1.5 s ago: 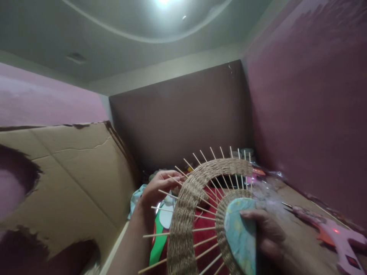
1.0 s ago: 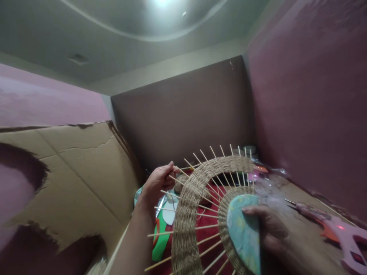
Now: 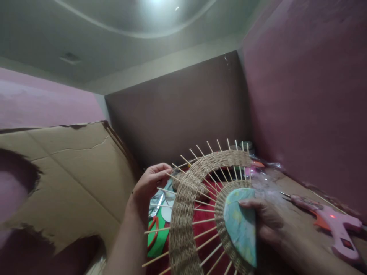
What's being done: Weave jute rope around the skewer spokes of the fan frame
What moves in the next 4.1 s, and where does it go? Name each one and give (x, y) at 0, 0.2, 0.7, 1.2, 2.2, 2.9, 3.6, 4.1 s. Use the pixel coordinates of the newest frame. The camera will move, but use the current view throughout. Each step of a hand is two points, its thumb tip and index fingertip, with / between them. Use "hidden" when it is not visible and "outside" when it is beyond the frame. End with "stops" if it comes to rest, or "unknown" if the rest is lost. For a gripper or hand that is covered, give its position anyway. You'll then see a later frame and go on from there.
woven fan frame with skewer spokes: (220, 197) (220, 196) (222, 195) (223, 195) (224, 191) (224, 190) (224, 185) (216, 187)
jute rope strand: (179, 167) (183, 175) (178, 181) (178, 174) (178, 171) (184, 178) hidden hidden
left hand: (172, 172)/(171, 174) (179, 182)/(180, 182) (173, 184)/(175, 184) (160, 173)/(173, 178) (170, 177)/(173, 168) (186, 186)/(188, 181) (190, 170)/(191, 173) (186, 170)/(187, 172)
right hand: (239, 205)/(236, 202) (239, 204)/(236, 201) (242, 200)/(241, 198) (244, 201)/(241, 195) (243, 198)/(242, 192) (241, 196)/(240, 190) (241, 191)/(241, 187) (235, 208)/(225, 209)

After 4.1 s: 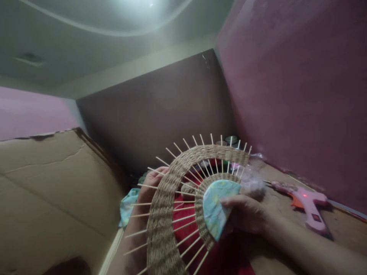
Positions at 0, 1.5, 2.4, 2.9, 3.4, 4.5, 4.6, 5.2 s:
woven fan frame with skewer spokes: (202, 185) (209, 176) (210, 173) (209, 172) (210, 173) (210, 170) (211, 169) (214, 166)
jute rope strand: hidden (163, 178) (167, 166) (164, 171) (165, 179) stops
left hand: (171, 172)/(172, 174) (157, 170)/(157, 179) (161, 171)/(158, 171) (159, 178)/(157, 180) (163, 183)/(164, 180) (161, 181)/(166, 177) (158, 180)/(162, 179) (158, 180)/(155, 184)
right hand: (221, 203)/(213, 205) (223, 189)/(218, 186) (223, 187)/(219, 186) (223, 188)/(219, 188) stops

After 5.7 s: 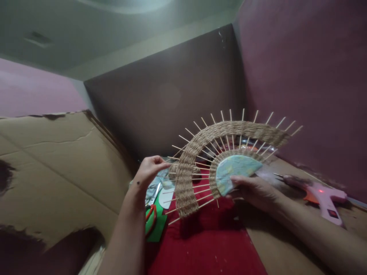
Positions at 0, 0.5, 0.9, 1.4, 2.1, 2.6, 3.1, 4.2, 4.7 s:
jute rope strand: (174, 163) (171, 166) (172, 172) (172, 170) (174, 170) (172, 181) (169, 179) (167, 177) (166, 184)
left hand: (171, 164)/(165, 167) (167, 165)/(166, 171) (173, 174)/(173, 173) (175, 177)/(180, 169) (178, 175)/(183, 170) (160, 184)/(166, 185) (162, 182)/(167, 181) (161, 179)/(161, 181) (159, 185)/(163, 188)
right hand: (231, 179)/(226, 177) (230, 179)/(225, 178) (232, 180)/(229, 180) (233, 180)/(231, 179) (236, 177)/(231, 174) (236, 178)/(234, 175) (235, 177)/(234, 174) (232, 179)/(231, 175) (234, 180)/(231, 176)

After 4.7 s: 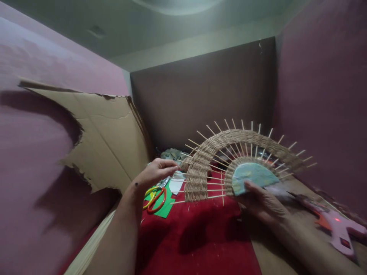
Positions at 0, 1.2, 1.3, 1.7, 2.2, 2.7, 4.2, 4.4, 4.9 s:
woven fan frame with skewer spokes: (243, 159) (241, 160) (242, 159) (243, 158) (242, 157) (237, 160) (229, 164) (228, 166) (227, 166)
jute rope strand: (184, 170) (180, 182) (180, 181) (182, 172) (179, 179) (180, 190) hidden hidden hidden
left hand: (178, 169)/(180, 172) (175, 183)/(178, 185) (177, 183)/(179, 183) (178, 175)/(181, 174) (177, 179)/(174, 178) (178, 190)/(178, 191) (195, 194)/(198, 185) (201, 194)/(204, 186) (200, 194)/(203, 184)
right hand: (245, 182)/(243, 179) (242, 184)/(242, 177) (241, 183)/(241, 175) (240, 182)/(242, 178) (239, 182)/(241, 179) (242, 184)/(241, 180) (230, 177)/(228, 175) (217, 180)/(216, 181) (205, 187)/(205, 184)

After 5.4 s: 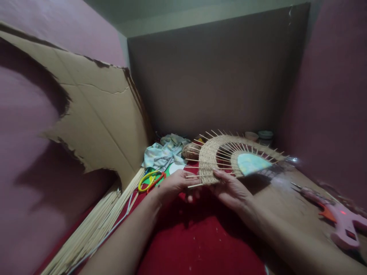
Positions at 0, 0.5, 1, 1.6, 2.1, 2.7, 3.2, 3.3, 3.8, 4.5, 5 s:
woven fan frame with skewer spokes: (236, 154) (239, 155) (241, 156) (246, 153) (243, 153) stops
jute rope strand: (197, 178) (200, 188) (194, 183) (207, 190) (199, 188) (197, 183) (195, 182) (194, 183) (196, 179) (199, 179) (195, 173)
left hand: (202, 181)/(201, 190) (200, 195)/(206, 201) (188, 192)/(189, 199) (209, 207)/(207, 217) (206, 198)/(207, 203) (191, 182)/(188, 187) (189, 196)/(187, 202) (189, 197)/(185, 204) (189, 179)/(188, 184) (198, 176)/(198, 180) (192, 171)/(191, 173)
right hand: (212, 171)/(212, 168) (213, 177)/(215, 171) (214, 178)/(216, 174) (217, 173)/(220, 168) (215, 177)/(214, 173) (217, 180)/(215, 173) (217, 181)/(217, 178) (217, 181)/(217, 178) (217, 182)/(218, 179) (217, 182)/(214, 179) (216, 183)/(214, 178)

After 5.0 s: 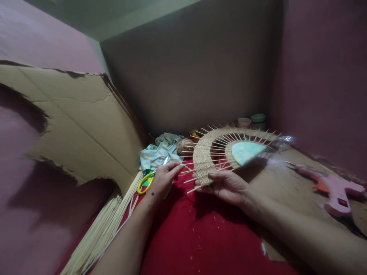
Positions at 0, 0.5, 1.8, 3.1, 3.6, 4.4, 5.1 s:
jute rope strand: (189, 169) (185, 168) (187, 161) (189, 151) (186, 152) (185, 152) (183, 153)
left hand: (185, 167)/(185, 169) (176, 163)/(175, 166) (182, 150)/(181, 151) (188, 142)/(186, 145) (182, 142)/(180, 147) (182, 140)/(178, 144) (180, 138)/(178, 141)
right hand: (208, 175)/(205, 171) (209, 176)/(209, 171) (208, 177)/(202, 172) (209, 179)/(198, 172) (209, 179)/(199, 172) (209, 183)/(198, 177) (209, 183)/(198, 176)

